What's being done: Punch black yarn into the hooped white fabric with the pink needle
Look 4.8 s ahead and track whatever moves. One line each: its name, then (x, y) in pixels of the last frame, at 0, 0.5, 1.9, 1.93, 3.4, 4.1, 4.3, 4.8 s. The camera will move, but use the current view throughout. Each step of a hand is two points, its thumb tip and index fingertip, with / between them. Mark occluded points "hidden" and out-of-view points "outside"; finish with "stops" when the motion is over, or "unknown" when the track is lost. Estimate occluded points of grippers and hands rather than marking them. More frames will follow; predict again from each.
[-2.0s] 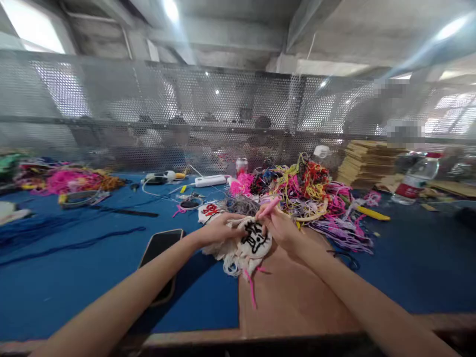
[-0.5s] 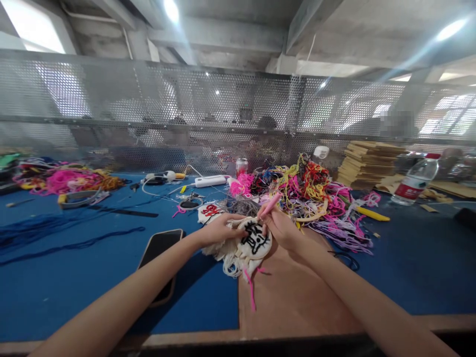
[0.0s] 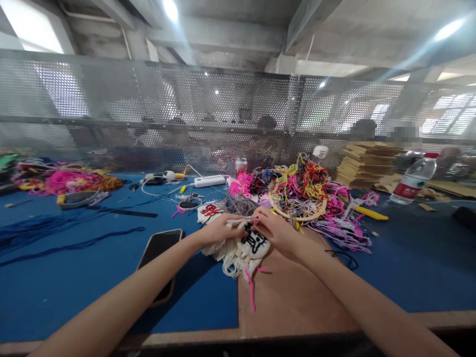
pink punch needle: (257, 221) (268, 206) (268, 206) (268, 206) (265, 210) (267, 205) stops
right hand: (254, 225)/(255, 228) (261, 214)/(258, 218) stops

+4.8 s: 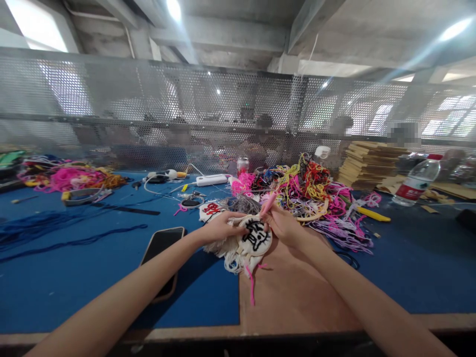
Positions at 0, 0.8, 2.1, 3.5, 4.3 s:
pink punch needle: (268, 205) (267, 206) (261, 223) (264, 210) (263, 210)
left hand: (249, 232)/(256, 221) (248, 231)/(255, 221) (250, 220)/(242, 231) (251, 232)/(257, 224) (252, 230)/(257, 224)
right hand: (262, 213)/(260, 215) (261, 216)/(258, 216) (257, 224)/(257, 228) (258, 219)/(256, 221) (257, 221)/(254, 222)

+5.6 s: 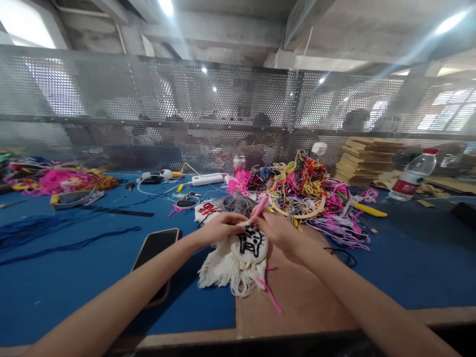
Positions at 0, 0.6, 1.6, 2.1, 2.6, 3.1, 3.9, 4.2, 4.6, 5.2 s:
pink punch needle: (260, 207) (259, 208) (259, 210) (254, 223) (251, 228) (260, 210) (254, 223) (259, 210) (256, 217) (260, 210)
left hand: (247, 230)/(254, 223) (247, 230)/(253, 225) (247, 230)/(254, 225) (247, 229)/(252, 224) (246, 230)/(249, 232) (245, 227)/(251, 228) (245, 228)/(251, 230) (245, 228)/(251, 229) stops
right hand: (254, 218)/(251, 218) (253, 220)/(252, 220) (254, 220)/(252, 220) (251, 227)/(251, 230) (249, 231)/(245, 231) (254, 218)/(252, 220) (249, 230)/(248, 231) (252, 220)/(251, 221) (251, 224)/(249, 228) (252, 219)/(251, 221)

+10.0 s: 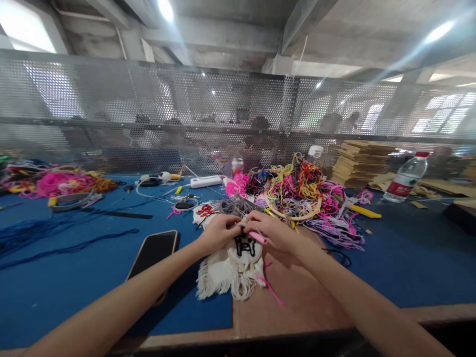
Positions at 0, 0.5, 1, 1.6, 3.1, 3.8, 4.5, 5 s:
pink punch needle: (257, 237) (260, 211) (263, 208) (253, 222) (254, 219) (261, 208) (251, 233) (260, 208)
right hand: (250, 233)/(248, 238) (251, 221)/(248, 222) (254, 217)/(253, 219) (250, 226)/(250, 230) (248, 230)/(250, 231) (254, 218)/(252, 219) (250, 232)/(248, 237) (253, 219)/(250, 220)

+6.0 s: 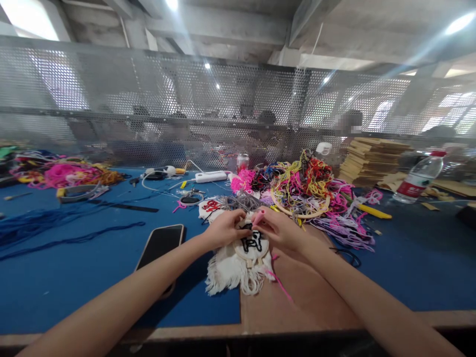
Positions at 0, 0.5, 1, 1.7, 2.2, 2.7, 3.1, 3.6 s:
pink punch needle: (259, 217) (264, 206) (265, 209) (259, 223) (268, 208) (262, 214) (257, 220) (267, 208)
right hand: (256, 226)/(256, 227) (258, 218)/(256, 218) (259, 219)/(255, 222) (256, 227)/(256, 229) (260, 217)/(257, 218) (257, 222)/(256, 223) (254, 227)/(255, 230) (261, 216)/(258, 217)

